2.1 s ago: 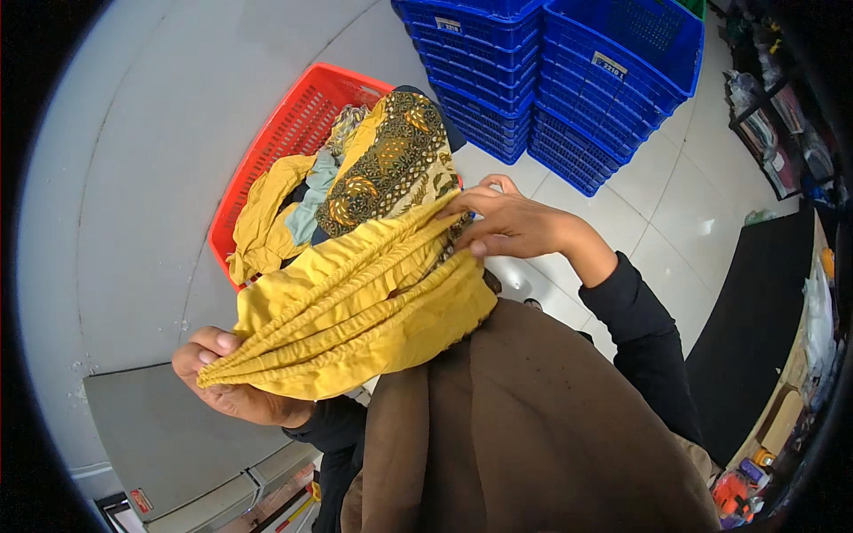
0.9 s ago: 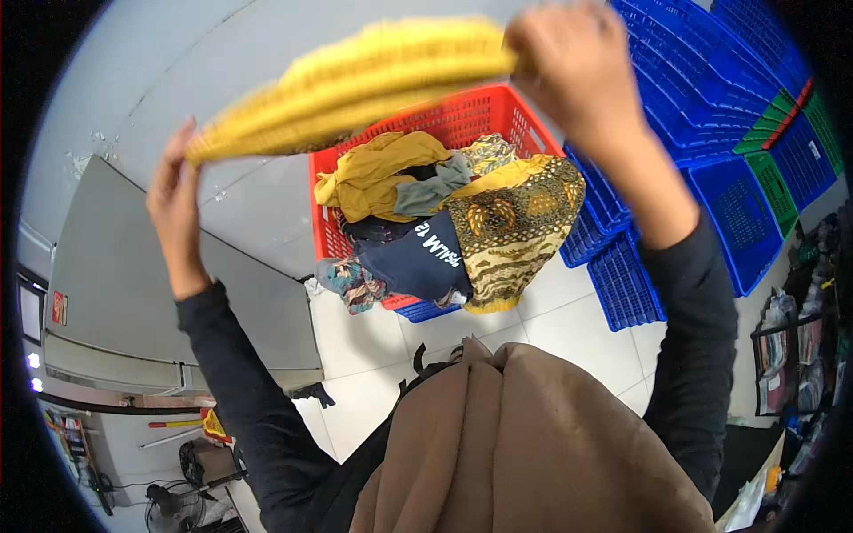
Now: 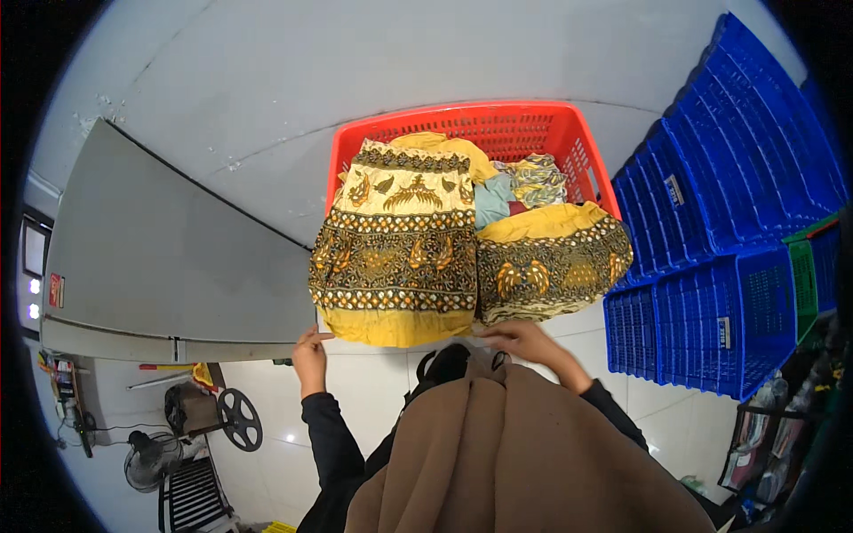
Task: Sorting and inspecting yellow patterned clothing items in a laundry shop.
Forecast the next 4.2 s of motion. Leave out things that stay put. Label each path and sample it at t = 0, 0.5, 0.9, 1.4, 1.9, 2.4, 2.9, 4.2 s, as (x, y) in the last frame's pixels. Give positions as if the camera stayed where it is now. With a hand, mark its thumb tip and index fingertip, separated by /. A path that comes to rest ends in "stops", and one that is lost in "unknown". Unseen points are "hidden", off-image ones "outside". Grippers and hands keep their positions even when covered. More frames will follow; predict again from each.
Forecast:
yellow and brown batik garment: (396, 247) (406, 236) (410, 224) (409, 210) (404, 218) (409, 197) (404, 216) (390, 225)
yellow and brown batik garment: (550, 263) (550, 263) (550, 263) (550, 263) (550, 263) (550, 263) (550, 263) (587, 288)
left hand: (319, 340)/(326, 330) (339, 164)/(340, 177) (359, 148)/(368, 155) (346, 139)/(340, 135) (339, 134)/(336, 132) (339, 138)/(335, 136) (349, 134)/(344, 131) (572, 254)/(586, 232)
right hand: (490, 340)/(487, 326) (471, 170)/(472, 178) (477, 158)/(474, 162) (493, 146)/(493, 151) (518, 147)/(512, 155) (489, 155)/(489, 159) (470, 184)/(477, 184) (700, 282)/(706, 274)

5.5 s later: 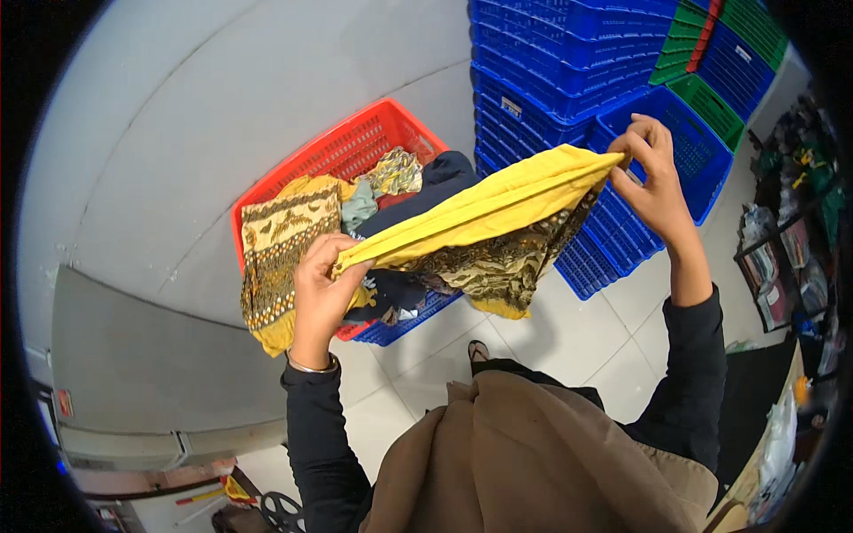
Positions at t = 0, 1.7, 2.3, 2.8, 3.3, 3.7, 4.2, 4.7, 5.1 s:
yellow and brown batik garment: (486, 233) outside (379, 272) (389, 244) (398, 251) (372, 223) (372, 216) (394, 217) (383, 208)
left hand: (362, 264)/(356, 241) outside (256, 280)/(255, 276) (310, 234)/(309, 239) (340, 197)/(335, 213) (292, 202)/(291, 207) (351, 191)/(343, 168) (376, 164)/(368, 164) (385, 169)/(388, 167)
right hand: (617, 170)/(613, 155) (707, 507)/(688, 521) (506, 166)/(492, 164) (429, 181)/(437, 181) (419, 195)/(423, 195) (402, 145)/(406, 144) (382, 159)/(373, 154) (433, 178)/(441, 176) (402, 166)/(401, 159)

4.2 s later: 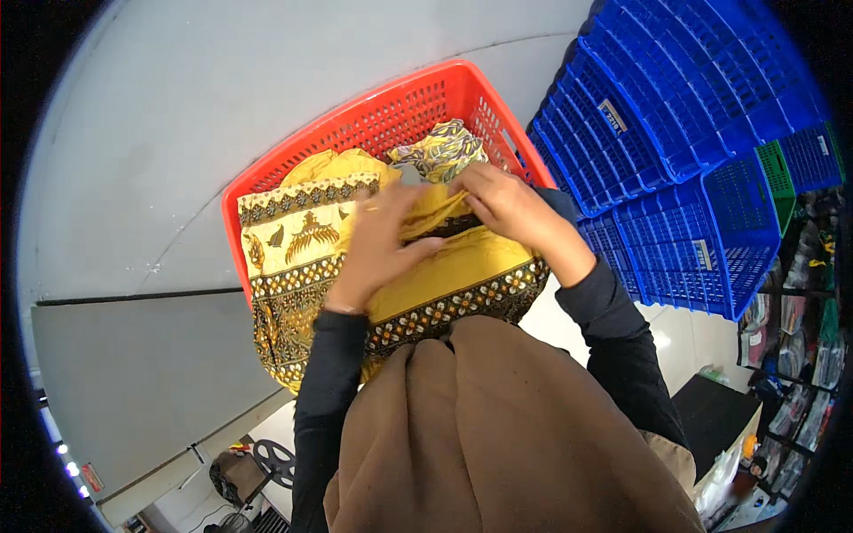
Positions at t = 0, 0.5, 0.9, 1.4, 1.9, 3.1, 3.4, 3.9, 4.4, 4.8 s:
yellow and brown batik garment: (446, 277) (467, 268) (465, 276) (458, 274) (460, 270) (551, 382) (536, 413) (428, 450) (191, 338) (313, 322)
left hand: (416, 232)/(408, 196) (461, 200)/(445, 190) (484, 228)/(484, 220) (428, 258)/(419, 237) (379, 290)/(369, 278) (500, 325)/(518, 311) (490, 348)/(501, 338) (271, 495)/(247, 490) unknown
right hand: (474, 199)/(462, 188) (528, 224)/(535, 219) (509, 229)/(509, 214) (530, 225)/(528, 212) (553, 230)/(552, 216) (650, 457)/(639, 457) (638, 493)/(623, 490) (700, 400)/(725, 362) unknown

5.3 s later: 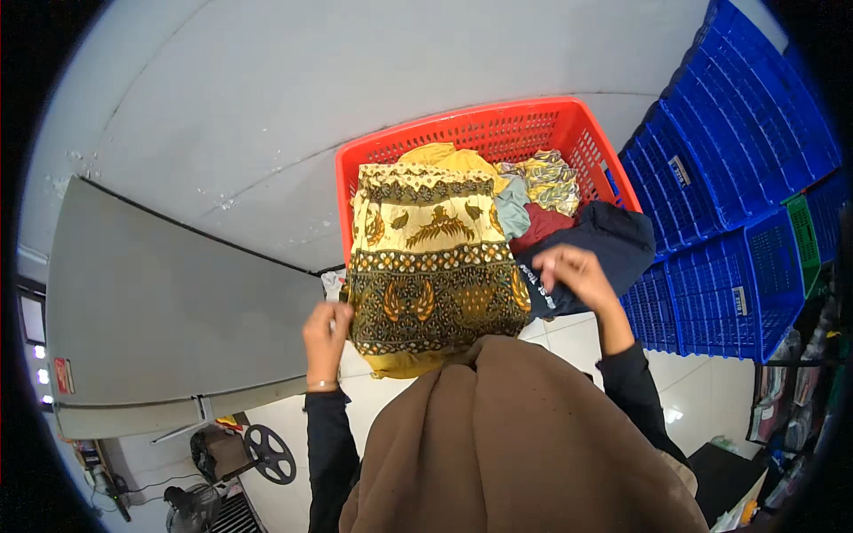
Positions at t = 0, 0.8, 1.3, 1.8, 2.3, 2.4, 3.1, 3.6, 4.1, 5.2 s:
yellow and brown batik garment: (433, 264) (432, 255) (448, 269) (435, 260) (437, 265) (435, 270) (398, 95) (437, 224) (442, 169) (546, 215)
plain yellow garment: (446, 159) (446, 159) (446, 159) (446, 159) (446, 159) (446, 159) (446, 159) (446, 159) (446, 159) (464, 178)
pale green cloth: (513, 207) (513, 207) (513, 207) (513, 207) (513, 207) (513, 207) (513, 207) (513, 207) (513, 207) (515, 187)
left hand: (352, 311)/(348, 311) (347, 167)/(353, 171) (371, 178)/(363, 186) (301, 229)/(303, 230) (357, 295)/(345, 300) (354, 295)/(345, 304) (213, 95)/(195, 77) (369, 265)/(352, 251) (380, 217)/(358, 195) (398, 245)/(398, 237)
right hand: (546, 265)/(536, 265) (492, 166)/(489, 168) (492, 197)/(496, 207) (509, 194)/(523, 218) (489, 245)/(486, 243) (487, 252)/(483, 243) outside (497, 246)/(504, 223) (476, 175)/(474, 169) (550, 150)/(544, 142)

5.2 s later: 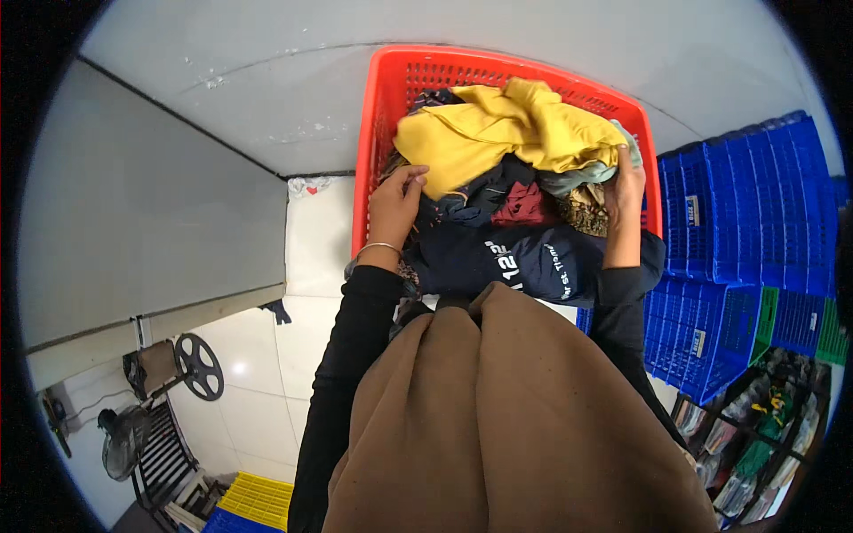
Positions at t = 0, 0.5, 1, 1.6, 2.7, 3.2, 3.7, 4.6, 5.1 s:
plain yellow garment: (507, 131) (519, 132) (519, 132) (529, 123) (582, 126) stops
pale green cloth: (586, 173) (596, 190) stops
dark striped garment: (429, 101) (429, 101) (429, 101) (429, 101) (511, 159) (508, 159) (528, 160) (511, 137) (511, 137)
black garment: hidden hidden hidden hidden (406, 178) (406, 178) (406, 178) (468, 26) (673, 157)
left hand: (420, 180)/(421, 170) (431, 185)/(433, 172) (426, 182)/(426, 172) (451, 229)/(451, 213) (444, 240)/(434, 236) (441, 233)/(432, 230) (436, 231)/(428, 232) (437, 231)/(428, 232) (436, 210)/(424, 171)
right hand: (613, 146)/(607, 134) (473, 203)/(478, 206) (480, 197)/(493, 184) (538, 143)/(532, 144) (597, 179)/(598, 165) (462, 153)/(451, 133) (493, 166)/(500, 144) (511, 12)/(506, 44) (775, 146)/(741, 129)

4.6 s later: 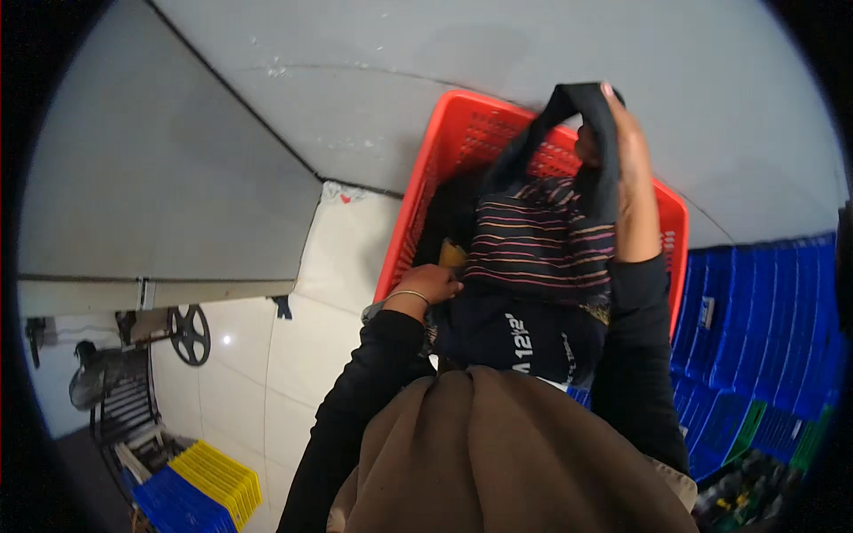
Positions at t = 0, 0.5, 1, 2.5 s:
black garment: (560, 120) (706, 301) (720, 412) (583, 263)
left hand: (461, 288)/(453, 285) (466, 268)/(464, 226) (485, 204)/(494, 191) (533, 331)/(547, 302)
right hand: (595, 97)/(581, 128) (800, 300)/(775, 275) unknown

